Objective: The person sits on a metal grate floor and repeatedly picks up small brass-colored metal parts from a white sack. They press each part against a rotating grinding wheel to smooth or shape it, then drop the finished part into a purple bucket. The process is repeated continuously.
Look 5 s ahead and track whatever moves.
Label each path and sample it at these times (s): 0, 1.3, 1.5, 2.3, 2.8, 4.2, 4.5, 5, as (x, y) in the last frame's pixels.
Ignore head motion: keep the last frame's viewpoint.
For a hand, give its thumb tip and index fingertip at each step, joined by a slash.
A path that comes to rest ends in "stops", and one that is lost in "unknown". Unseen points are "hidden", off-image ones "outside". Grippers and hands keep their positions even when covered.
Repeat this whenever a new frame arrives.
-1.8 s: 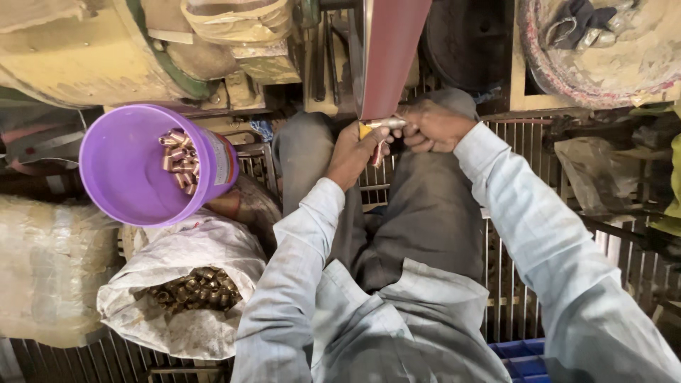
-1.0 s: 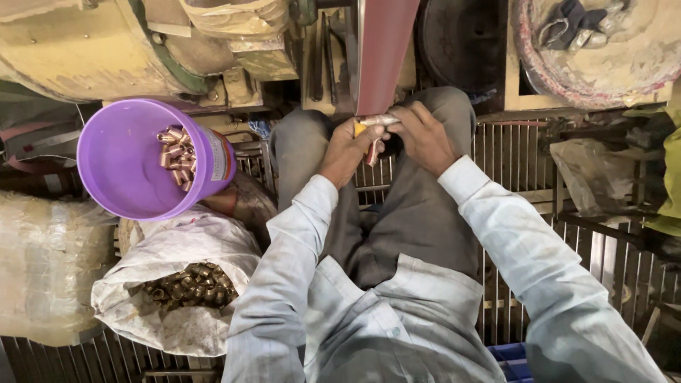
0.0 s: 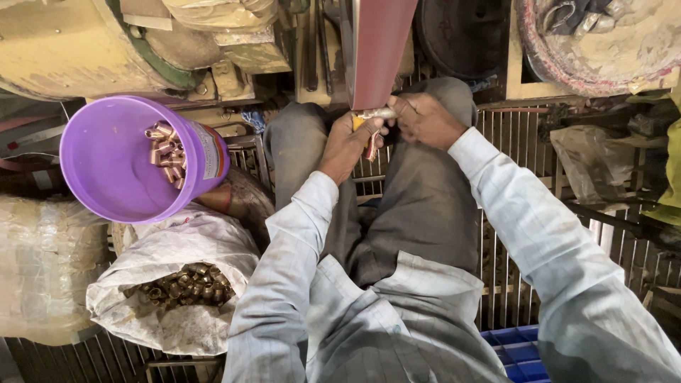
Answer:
tape-wrapped holding rod: (386, 113) (390, 111) (390, 112) (328, 220) (259, 240) (322, 206) (323, 212) (314, 224)
yellow and red support tool: (360, 124) (362, 124) (363, 124) (297, 212) hidden hidden hidden (197, 283)
small brass part: (368, 114) (370, 112) (371, 113) (317, 213) hidden hidden hidden hidden
left hand: (379, 118)/(383, 119) (379, 118)/(383, 118) (380, 118)/(384, 119) (324, 204)/(329, 203) (236, 204)/(264, 217) (228, 239)/(216, 234) (225, 238)/(217, 230) (213, 267)/(203, 264)
right hand: (393, 100)/(391, 125) (396, 116)/(394, 104) (395, 113)/(398, 112) (334, 211)/(331, 235) (267, 252)/(272, 234) (325, 218)/(321, 204) (326, 223)/(320, 206) (320, 235)/(310, 218)

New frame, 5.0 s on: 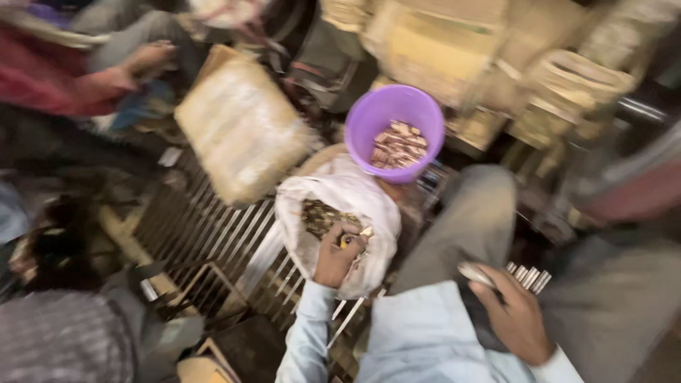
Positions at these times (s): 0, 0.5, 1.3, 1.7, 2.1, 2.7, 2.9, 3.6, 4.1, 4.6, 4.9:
tape-wrapped holding rod: (477, 276) (516, 304) (532, 299) (525, 303) (520, 299) (539, 307) (538, 303) (527, 296) (563, 305) (580, 323) (587, 281)
yellow and red support tool: (346, 242) (461, 285) (481, 283) (491, 294) (500, 293) (514, 283) (516, 293) (507, 283) (501, 277) (534, 296) (547, 268)
small brass part: (366, 232) (489, 294) (512, 286) (511, 287) (512, 284) (526, 292) (525, 291) (521, 288) (550, 290) (553, 305) (564, 270)
left hand: (365, 241)/(360, 233) (484, 299)/(484, 284) (503, 294)/(515, 287) (505, 288)/(517, 282) (512, 284)/(521, 278) (516, 254)/(517, 262) (525, 268)/(519, 276) (521, 266)/(519, 269) (499, 254)/(511, 267) (549, 310)/(558, 295) (559, 277)/(569, 267)
right hand: (476, 287)/(476, 268) (517, 321)/(527, 292) (529, 318)/(546, 294) (518, 312)/(530, 300) (528, 298)/(514, 307) (534, 319)/(555, 306) (533, 315)/(551, 304) (523, 296)/(527, 299) (576, 306)/(554, 318) (578, 330)/(577, 318) (588, 294)/(600, 278)

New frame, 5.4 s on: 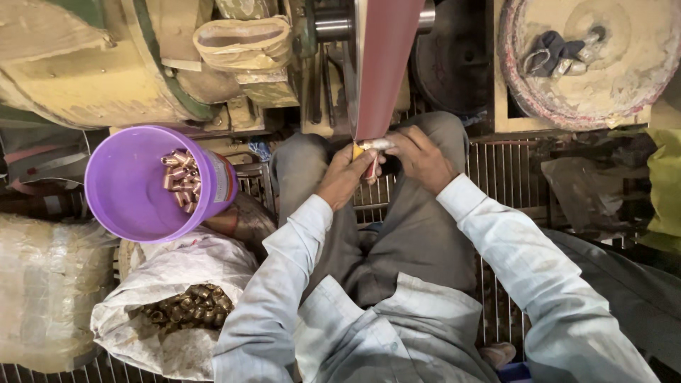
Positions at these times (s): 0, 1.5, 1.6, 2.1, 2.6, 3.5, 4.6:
tape-wrapped holding rod: (383, 145) (378, 143) (379, 142) (392, 150) (380, 142) (375, 141) (358, 250)
yellow and red support tool: (361, 154) (357, 151) (356, 150) (362, 160) (357, 151) (354, 150) (324, 230)
small brass part: (367, 146) (363, 144) (363, 143) (372, 153) (364, 143) (361, 143) (345, 236)
left hand: (373, 151)/(381, 149) (369, 147)/(376, 146) (370, 145)/(376, 145) (377, 162)/(381, 147) (370, 148)/(381, 144) (368, 145)/(375, 146) (347, 229)/(351, 226)
right hand: (390, 149)/(387, 137) (383, 135)/(384, 145) (385, 131)/(385, 146) (397, 162)/(394, 141) (389, 146)/(384, 134) (382, 132)/(385, 146) (361, 235)/(363, 263)

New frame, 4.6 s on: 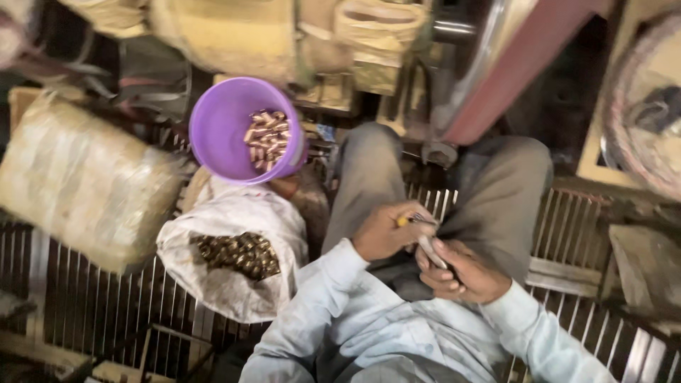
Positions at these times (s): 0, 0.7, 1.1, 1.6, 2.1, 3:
tape-wrapped holding rod: (431, 251) (421, 226) (425, 242) (418, 238) (416, 235) (385, 243)
yellow and red support tool: (404, 221) hidden hidden hidden hidden (300, 255)
left hand: (429, 227)/(431, 227) (249, 125)/(257, 132) (198, 188)/(205, 185) (238, 231)/(244, 233) (271, 225)/(268, 224) (293, 237)/(308, 225)
right hand: (438, 238)/(431, 266) (415, 237)/(423, 226) (420, 250)/(424, 235) (416, 250)/(416, 233) (415, 245)/(415, 228) (386, 252)/(382, 229)

